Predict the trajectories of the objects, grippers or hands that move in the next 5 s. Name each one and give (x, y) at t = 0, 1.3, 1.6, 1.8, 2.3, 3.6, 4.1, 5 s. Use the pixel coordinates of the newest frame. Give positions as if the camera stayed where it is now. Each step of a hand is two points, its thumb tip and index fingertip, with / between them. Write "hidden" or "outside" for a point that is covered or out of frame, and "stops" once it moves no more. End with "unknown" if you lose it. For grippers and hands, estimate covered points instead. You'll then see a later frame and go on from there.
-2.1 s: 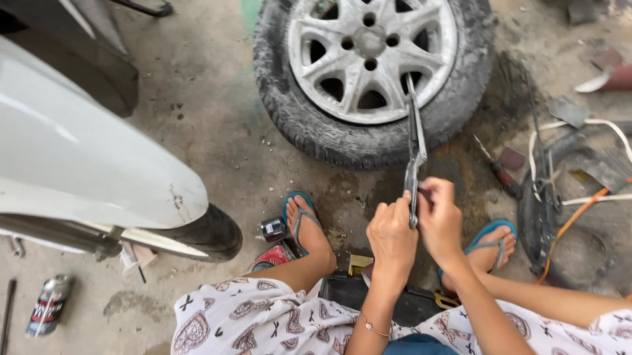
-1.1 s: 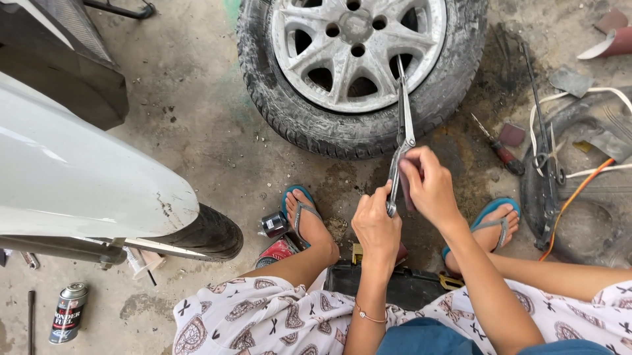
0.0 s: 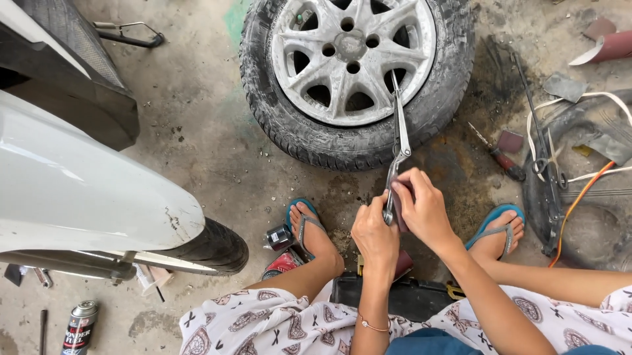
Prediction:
folded maroon sandpaper piece: (401, 205) (412, 233) (424, 214) (406, 206) (395, 197) (411, 191) (413, 178) (414, 175)
right hand: (395, 184)/(398, 183) (401, 214)/(398, 209) (421, 196)/(417, 191) (411, 196)/(408, 190) (397, 195)/(396, 190) (393, 203)/(389, 208) (396, 188)/(395, 186) (395, 188)/(397, 184)

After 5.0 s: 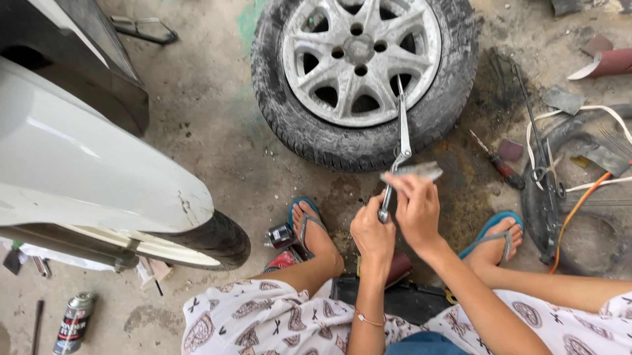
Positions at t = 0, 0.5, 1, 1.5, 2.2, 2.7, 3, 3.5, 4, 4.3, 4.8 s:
folded maroon sandpaper piece: (416, 173) (416, 178) (413, 178) (411, 169) (410, 181) (411, 170) (413, 160) (431, 203) (427, 215) (423, 213) (426, 202)
left hand: (385, 212)/(385, 201) (385, 213)/(385, 200) (384, 213)/(384, 201) (384, 213)/(383, 203) (386, 215)/(386, 203) (385, 215)/(383, 204) (387, 215)/(386, 205) (417, 226)/(388, 207) (390, 211)/(382, 205) (405, 212)/(393, 194) (396, 201)/(383, 193)
right hand: (397, 185)/(399, 181) (399, 192)/(402, 188) (391, 190)/(391, 190) (394, 180)/(396, 185) (393, 194)/(392, 197) (393, 183)/(391, 187) (398, 175)/(395, 177) (443, 198)/(456, 187) (441, 204)/(447, 192) (434, 204)/(439, 195) (436, 191)/(443, 184)

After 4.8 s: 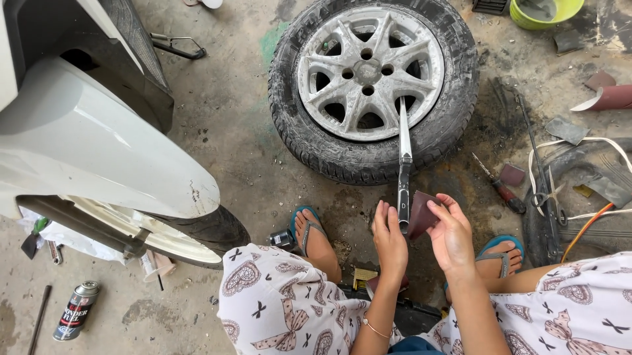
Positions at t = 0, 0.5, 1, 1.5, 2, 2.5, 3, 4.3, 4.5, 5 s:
metal wiper arm: (405, 162) (406, 160) (407, 160) (425, 163) (432, 163) (435, 166) (436, 165) stops
folded maroon sandpaper piece: (422, 213) (401, 213) (367, 212) (380, 200) (421, 181) (426, 187) (410, 206) (412, 180) (434, 180) (428, 184)
left hand: (393, 210)/(382, 203) (401, 210)/(393, 199) (377, 210)/(371, 209) (389, 200)/(382, 202) (429, 187)/(427, 176) (427, 185)/(425, 178) (414, 195)/(408, 186) (415, 177)/(415, 169) (439, 180)/(434, 173) (434, 183)/(427, 178)
right hand: (432, 204)/(439, 197) (420, 202)/(422, 197) (393, 221)/(412, 205) (405, 226)/(404, 211) (412, 228)/(413, 213) (412, 230)/(413, 220) (414, 229)/(413, 215) (421, 230)/(424, 214) stops

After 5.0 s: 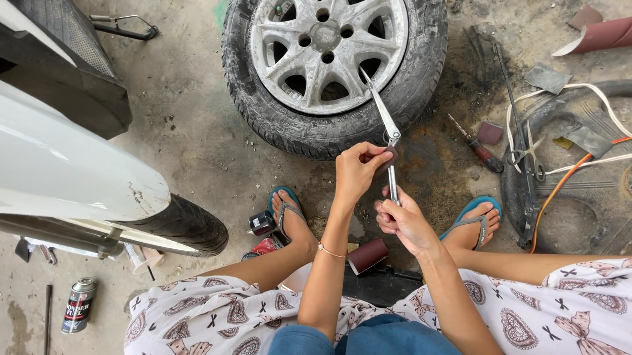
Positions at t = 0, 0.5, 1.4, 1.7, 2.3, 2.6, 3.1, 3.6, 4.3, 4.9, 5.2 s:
metal wiper arm: (393, 134) (396, 136) (396, 134) (395, 134) (396, 136) (400, 134) (390, 137) (386, 136) (372, 140) stops
folded maroon sandpaper piece: (386, 159) (384, 155) (393, 156) (400, 159) (400, 160) (376, 141) (376, 188) (392, 189) (415, 168) hidden hidden
left hand: (392, 157)/(385, 152) (398, 153)/(392, 148) (407, 156)/(401, 151) (408, 158)/(403, 154) (409, 157)/(404, 155) (380, 131)/(375, 128) (375, 164)/(385, 162) (387, 167)/(392, 166) (367, 188)/(379, 204) (369, 202)/(369, 185) (375, 206)/(364, 189)
right hand: (378, 210)/(381, 193) (380, 211)/(383, 194) (381, 210)/(383, 192) (381, 209)/(383, 192) (382, 211)/(384, 193) (388, 203)/(389, 188) (378, 204)/(376, 205) (405, 177)/(390, 171) (407, 161)/(403, 154) (372, 199)/(361, 192) (383, 178)/(364, 179)

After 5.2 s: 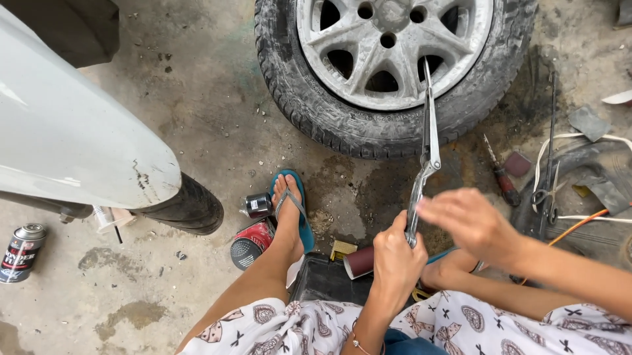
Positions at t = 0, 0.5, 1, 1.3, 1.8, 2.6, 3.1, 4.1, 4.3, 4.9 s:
folded maroon sandpaper piece: hidden hidden hidden hidden hidden hidden hidden (424, 203) (425, 206) (426, 218)
left hand: (414, 234)/(403, 210) (409, 231)/(399, 209) (401, 228)/(408, 215) (398, 230)/(401, 214) (402, 231)/(402, 215) stops
right hand: (443, 214)/(421, 210) (442, 208)/(416, 209) (423, 231)/(405, 220) (421, 213)/(403, 208) (420, 222)/(403, 218) (440, 207)/(411, 206) (428, 206)/(412, 200) (445, 212)/(421, 194) (448, 221)/(419, 208) (439, 221)/(424, 221)

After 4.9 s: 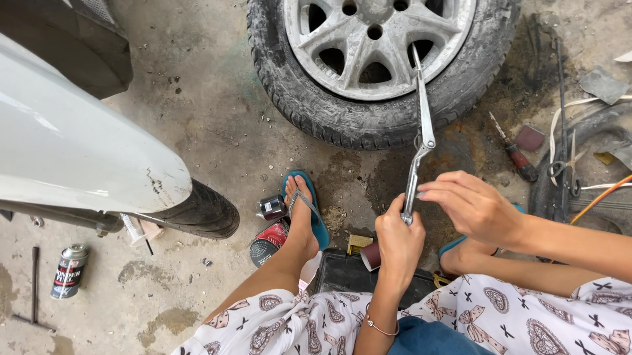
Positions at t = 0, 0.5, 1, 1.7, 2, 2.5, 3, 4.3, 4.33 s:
folded maroon sandpaper piece: (422, 194) (413, 188) (415, 182) (416, 197) (418, 177) (418, 179) (418, 177) (417, 175) (414, 184)
right hand: (435, 196)/(420, 198) (440, 186)/(418, 192) (439, 180)/(416, 178) (433, 200)/(425, 196) (445, 174)/(418, 171) (438, 180)/(418, 173) (431, 181)/(425, 175) (432, 180)/(423, 172) (433, 188)/(420, 179)

